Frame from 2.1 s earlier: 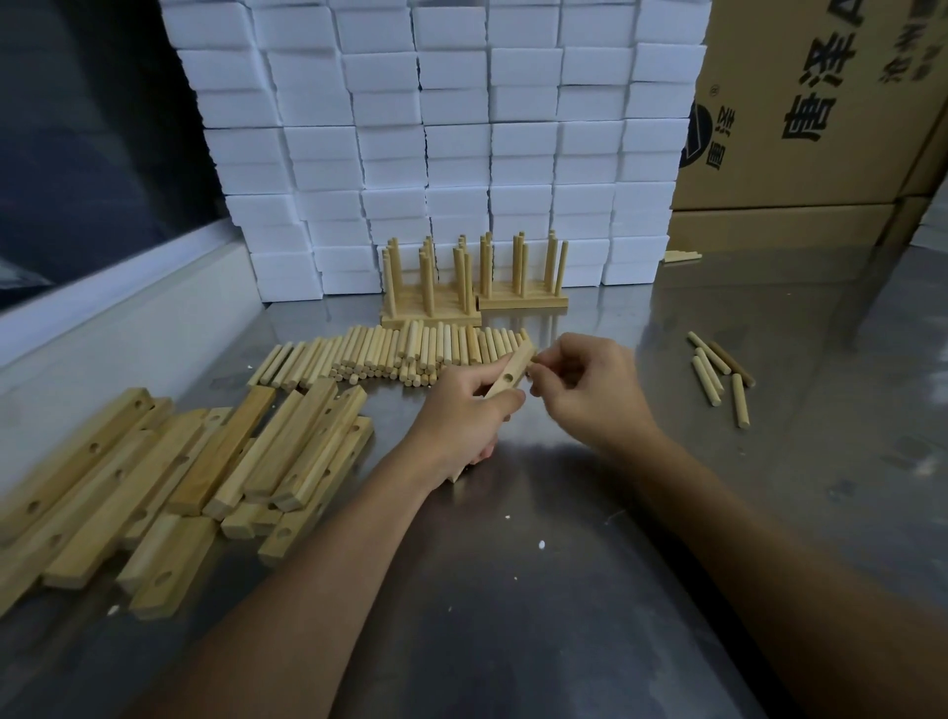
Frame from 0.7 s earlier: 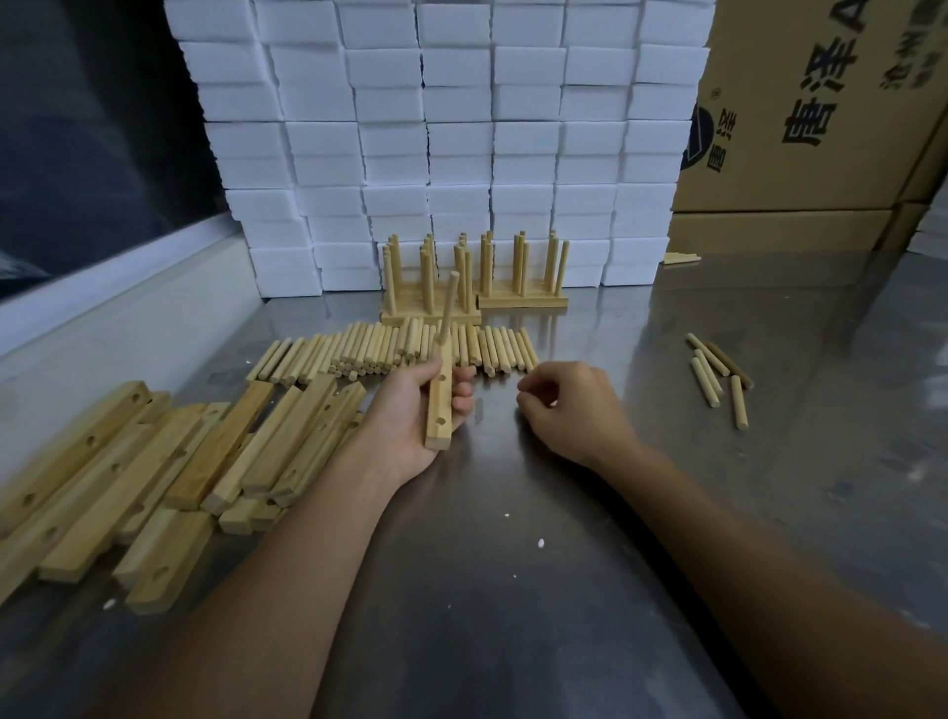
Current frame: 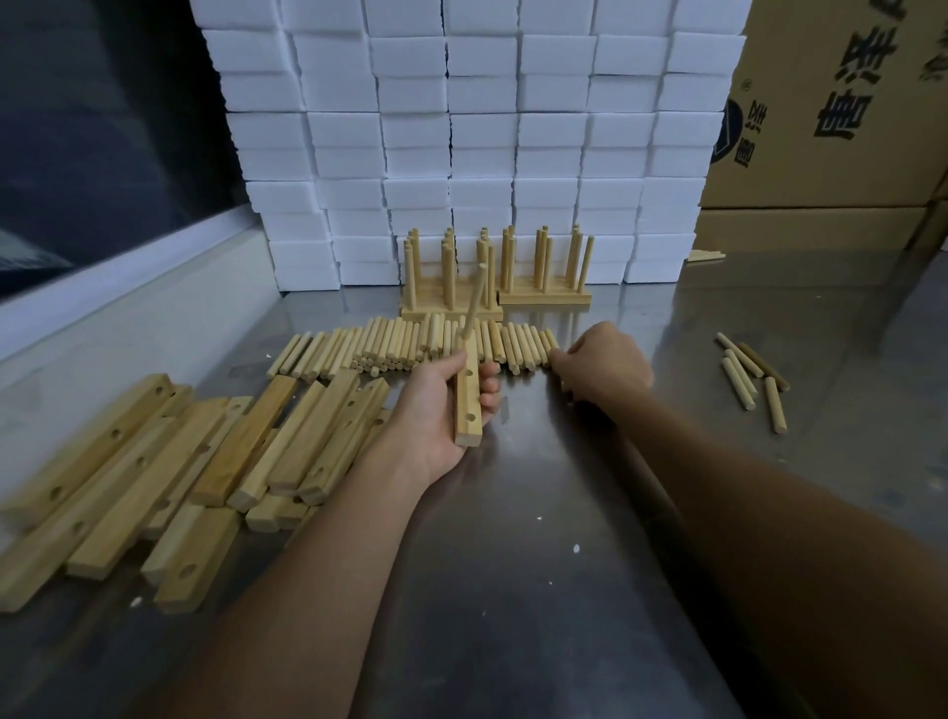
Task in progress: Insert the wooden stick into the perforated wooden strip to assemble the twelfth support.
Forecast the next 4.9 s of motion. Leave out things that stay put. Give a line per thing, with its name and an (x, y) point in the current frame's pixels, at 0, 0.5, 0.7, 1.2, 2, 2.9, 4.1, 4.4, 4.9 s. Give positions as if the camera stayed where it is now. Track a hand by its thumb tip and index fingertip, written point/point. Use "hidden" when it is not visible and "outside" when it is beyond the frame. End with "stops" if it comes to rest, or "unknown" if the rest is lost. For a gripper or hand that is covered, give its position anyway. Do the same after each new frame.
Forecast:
wooden strip with holes: (468, 391) (466, 391) (467, 391) (468, 391) (481, 390) (486, 398) (491, 404) stops
light wooden dowel: (474, 301) (475, 303) (475, 303) (479, 301) (482, 299) (496, 304) (513, 299) (515, 299) (526, 300)
light wooden dowel: (552, 347) (605, 314) (589, 319) (605, 352) hidden (536, 357) (508, 342) stops
darker wooden dowel: (545, 348) (578, 358) (590, 357) (605, 346) hidden (685, 347) stops
left hand: (472, 353)/(493, 357) (471, 354)/(494, 362) (471, 352)/(492, 359) (472, 353)/(493, 358) (483, 353)/(505, 359) (488, 355)/(527, 360) (488, 359)/(514, 364) (492, 361)/(514, 366) (498, 364)/(520, 369)
right hand: (553, 349)/(568, 364) (608, 343)/(599, 336) (601, 340)/(602, 338) (633, 317)/(625, 325) (605, 342)/(607, 320) (522, 349)/(512, 366) (499, 320)/(501, 334) (492, 319)/(498, 342) (505, 325)/(507, 349)

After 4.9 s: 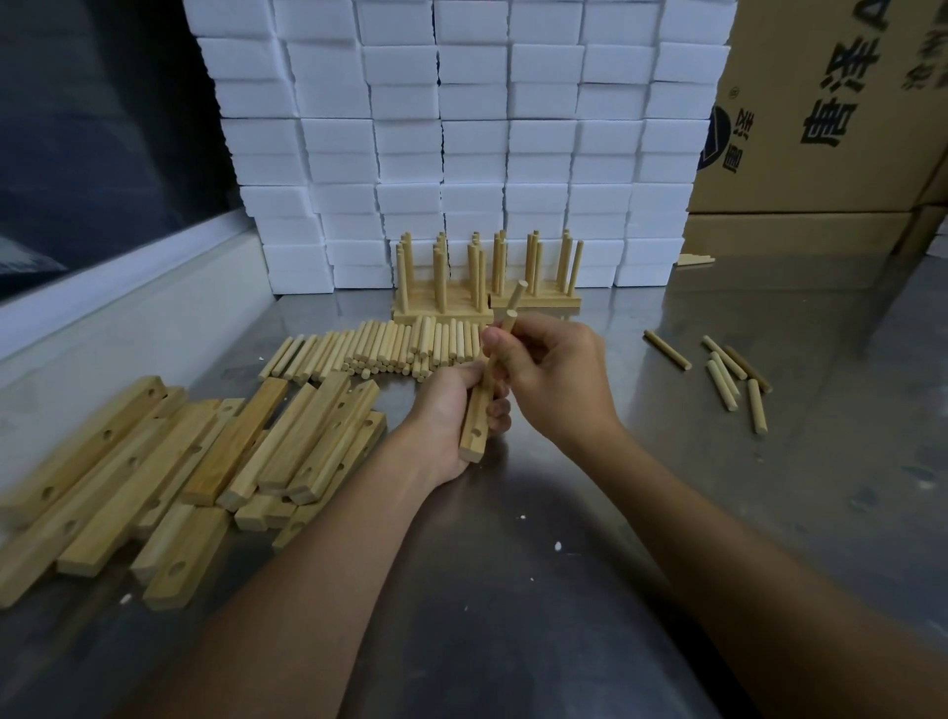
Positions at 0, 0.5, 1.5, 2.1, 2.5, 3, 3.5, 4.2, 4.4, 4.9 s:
light wooden dowel: (512, 304) (511, 308) (468, 294) stops
light wooden dowel: (498, 347) (506, 349) (466, 338) stops
light wooden dowel: hidden hidden (526, 346) (545, 352) (566, 355) (614, 374) (634, 349) (499, 377) (495, 379) (477, 383)
left hand: (486, 366)/(507, 371) (481, 359)/(508, 367) (465, 362)/(488, 360) (465, 361)/(488, 362) (466, 362)/(489, 360) (467, 362)/(490, 361) (466, 364)/(489, 361) (462, 367)/(506, 358) (459, 363)/(504, 357) (454, 370)/(502, 361)
right hand: (491, 328)/(493, 352) (497, 332)/(496, 358) (526, 348)/(558, 388) (554, 359)/(564, 375) (579, 344)/(582, 353) (640, 330)/(622, 338) (628, 337)/(616, 332) (489, 376)/(484, 371) (487, 381)/(483, 374) (455, 395)/(476, 391)

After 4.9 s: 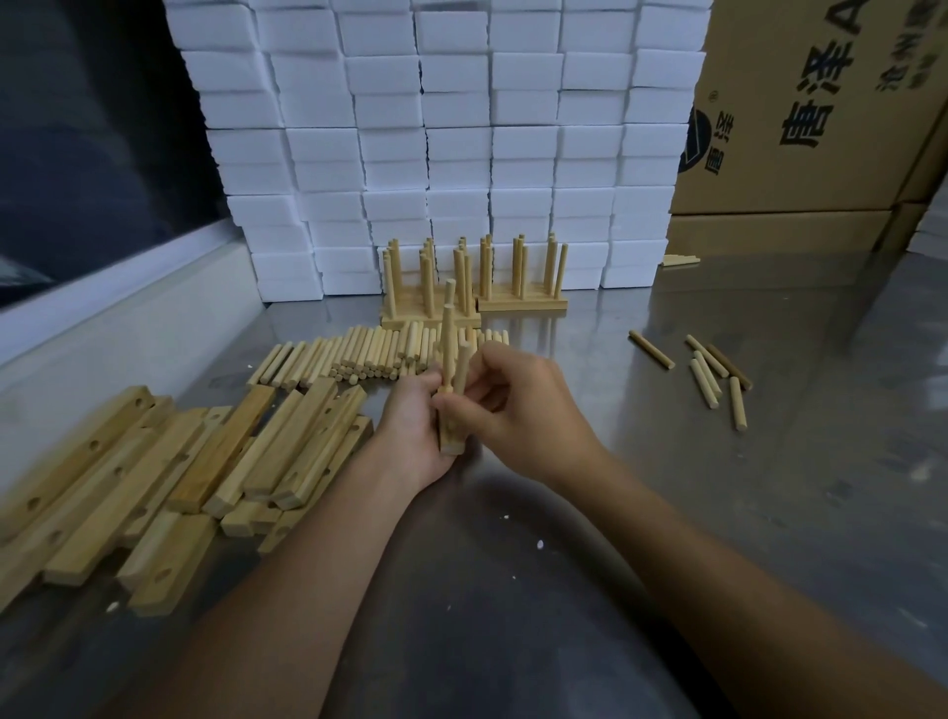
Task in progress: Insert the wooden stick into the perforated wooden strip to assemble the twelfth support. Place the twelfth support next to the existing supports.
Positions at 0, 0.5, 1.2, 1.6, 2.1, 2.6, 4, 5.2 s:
wooden strip with holes: (449, 402) (447, 403) (443, 401) (449, 385) (462, 378) (555, 353) (518, 310) (524, 306)
light wooden dowel: (450, 299) (449, 299) (434, 314) (397, 325) (407, 325) (520, 298) (485, 276) (489, 271)
light wooden dowel: (449, 344) (447, 343) (442, 345) (432, 340) (459, 333) (556, 310) (521, 276) (526, 273)
light wooden dowel: (459, 385) (456, 388) (458, 382) (483, 364) (520, 344) (604, 322) (557, 277) (562, 273)
left hand: (440, 374)/(486, 364) (443, 376)/(475, 370) (433, 368)/(462, 369) (435, 369)/(465, 364) (452, 366)/(456, 359) (440, 369)/(455, 361) (467, 387)/(477, 391) (416, 362)/(409, 357)
right hand: (438, 398)/(459, 394) (448, 406)/(440, 403) (433, 412)/(451, 423) (473, 395)/(476, 389) (505, 385)/(514, 368) (590, 358)/(604, 346) (552, 309)/(560, 315) (575, 365)/(572, 365)

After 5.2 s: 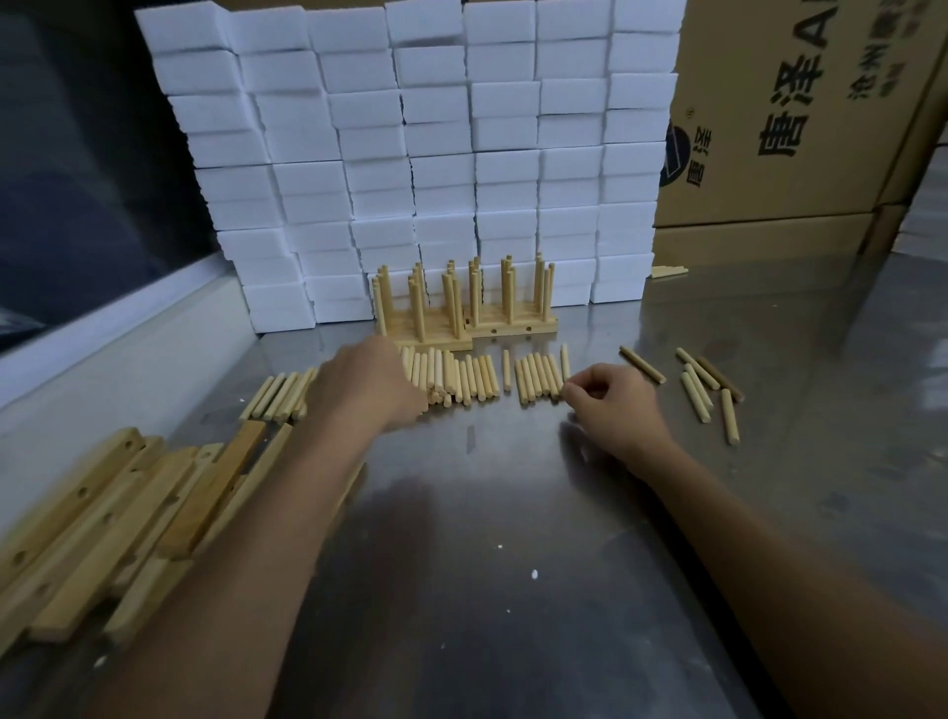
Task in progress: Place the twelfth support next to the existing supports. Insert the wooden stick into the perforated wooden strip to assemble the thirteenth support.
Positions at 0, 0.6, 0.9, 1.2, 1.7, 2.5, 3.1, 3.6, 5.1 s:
wooden strip with holes: hidden (313, 469) (362, 440) (408, 439) (441, 407) (448, 410) (447, 409) (450, 409) (470, 420)
light wooden dowel: (564, 363) (564, 363) (564, 363) (564, 363) (564, 363) (564, 363) (564, 367) (583, 332) (619, 343)
left hand: (406, 390)/(399, 385) (351, 431)/(326, 413) (385, 369)/(378, 384) (440, 388)/(444, 400) (451, 365)/(463, 370) (436, 371)/(462, 376) (454, 382)/(458, 391) (459, 382)/(463, 390) (493, 402)/(495, 406)
right hand: (566, 385)/(562, 386) (562, 386)/(560, 387) (561, 386)/(559, 388) (560, 388)/(558, 388) (561, 388)/(557, 386) (581, 380)/(577, 394) (571, 371)/(585, 393) (598, 348)/(591, 357) (604, 335)/(592, 346)

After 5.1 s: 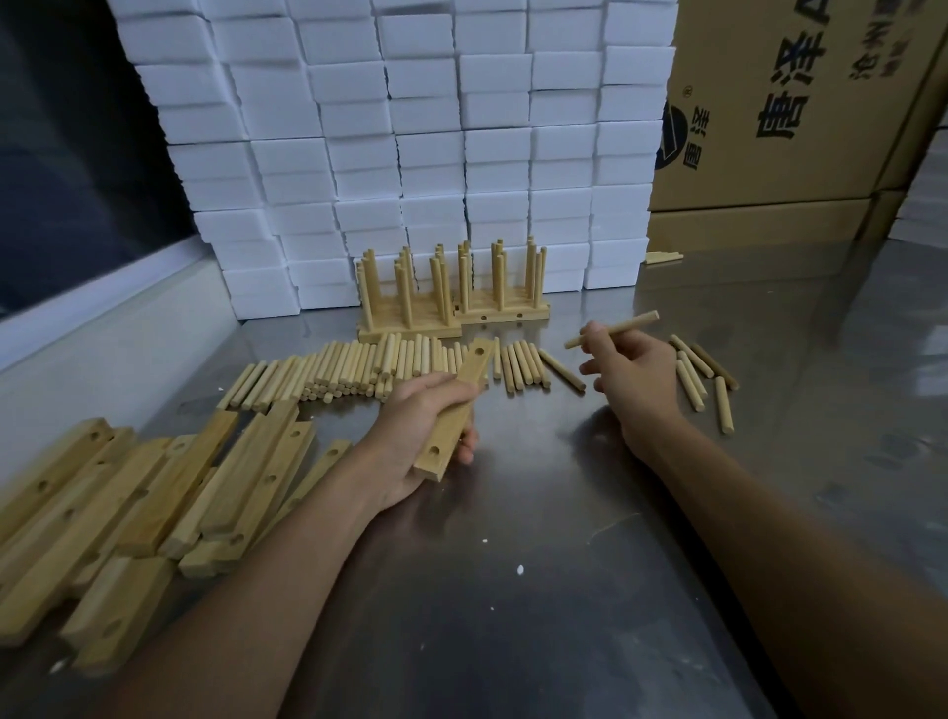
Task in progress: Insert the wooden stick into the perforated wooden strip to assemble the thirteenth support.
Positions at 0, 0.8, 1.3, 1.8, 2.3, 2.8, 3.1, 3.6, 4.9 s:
wooden strip with holes: (455, 409) (464, 416) (465, 421) (465, 421) (460, 428) (453, 411) (448, 404) (451, 407) (465, 421)
light wooden dowel: (612, 329) (541, 335) (515, 338) (518, 342) (500, 342) (451, 319) (433, 318) (438, 318) (459, 320)
wooden dowel: (561, 369) (561, 369) (561, 369) (561, 369) (561, 369) (561, 369) (560, 370) (553, 363) (466, 359)
left hand: (480, 390)/(482, 395) (489, 393)/(497, 399) (491, 401)/(502, 402) (492, 398)/(502, 400) (481, 391)/(494, 406) (452, 368)/(466, 387) (444, 364)/(460, 379) (444, 368)/(458, 382) (457, 376)/(470, 393)
right hand: (596, 321)/(584, 332) (530, 330)/(513, 353) (496, 356)/(498, 363) (500, 364)/(504, 369) (476, 368)/(491, 365) (576, 351)/(573, 355) (549, 381)/(565, 377) (572, 358)/(577, 358) (467, 359)/(465, 351)

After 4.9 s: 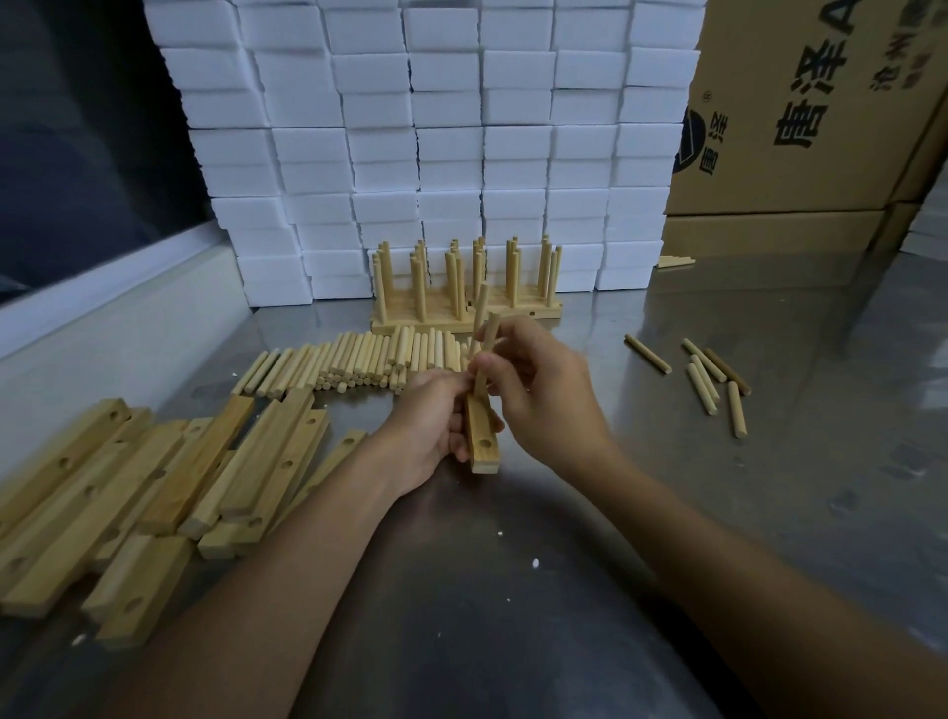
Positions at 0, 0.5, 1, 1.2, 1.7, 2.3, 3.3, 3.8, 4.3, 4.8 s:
wooden strip with holes: (480, 415) (476, 418) (479, 418) (481, 417) (474, 407) (475, 407) (474, 406) stops
light wooden dowel: (478, 314) (490, 306) (486, 306) (475, 302) (460, 303) (460, 301) (460, 301) (459, 300) (446, 311) (450, 313)
wooden dowel: (486, 353) (483, 351) (481, 353) (475, 351) (467, 349) (467, 350) (467, 350) (465, 348) (456, 340) (465, 344)
light wooden dowel: (552, 361) (552, 361) (552, 361) (552, 361) (552, 361) (566, 372) (565, 348) (544, 336) (512, 362) (493, 374)
light wooden dowel: hidden hidden hidden hidden hidden hidden (538, 364) (558, 358) (585, 350) (621, 364)
light wooden dowel: hidden hidden hidden hidden hidden hidden (527, 365) (538, 367) (563, 367) (592, 366)
wooden dowel: hidden hidden hidden hidden hidden hidden (519, 365) (530, 369) (554, 369) (580, 369)
right hand: (487, 353)/(484, 345) (468, 352)/(478, 357) (473, 353)/(473, 361) (474, 361)/(472, 363) (524, 378)/(537, 360) (566, 379)/(575, 393) (560, 353)/(553, 333) (549, 343)/(536, 337) (501, 353)/(499, 357) (484, 369)/(499, 360)

